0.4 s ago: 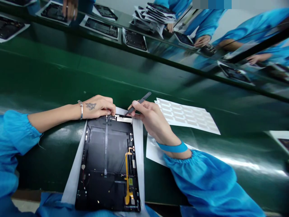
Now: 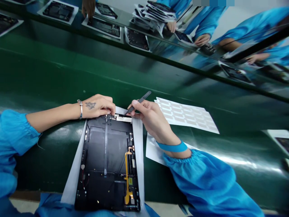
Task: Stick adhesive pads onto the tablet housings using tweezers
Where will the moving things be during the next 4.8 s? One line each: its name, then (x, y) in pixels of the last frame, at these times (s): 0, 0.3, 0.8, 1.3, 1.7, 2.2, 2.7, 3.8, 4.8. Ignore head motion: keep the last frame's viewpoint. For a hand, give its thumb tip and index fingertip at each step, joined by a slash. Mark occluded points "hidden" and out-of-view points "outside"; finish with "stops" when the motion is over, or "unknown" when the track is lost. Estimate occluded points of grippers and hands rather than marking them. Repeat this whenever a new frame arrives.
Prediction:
black tweezers: (138, 103) (138, 103) (138, 103) (138, 102) (138, 101) (136, 107) (134, 114) (152, 111) (140, 113)
left hand: (109, 111)/(112, 117) (110, 112)/(112, 117) (111, 111)/(114, 117) (110, 111)/(113, 116) (108, 110)/(113, 116) (108, 110)/(112, 116) (108, 111)/(112, 116) (105, 110)/(117, 117) (99, 112)/(113, 117)
right hand: (131, 100)/(134, 114) (130, 99)/(133, 113) (130, 100)/(134, 113) (130, 99)/(133, 113) (128, 98)/(129, 109) (128, 106)/(123, 113) (125, 113)/(120, 116) (146, 107)/(138, 113) (134, 111)/(125, 114)

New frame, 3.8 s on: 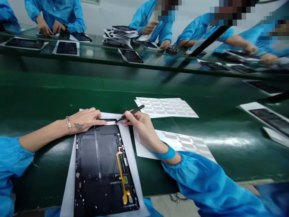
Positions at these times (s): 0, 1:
black tweezers: (131, 113) (120, 117)
left hand: (94, 121)/(106, 124) (89, 123)/(102, 125)
right hand: (124, 111)/(122, 118) (114, 117)/(110, 120)

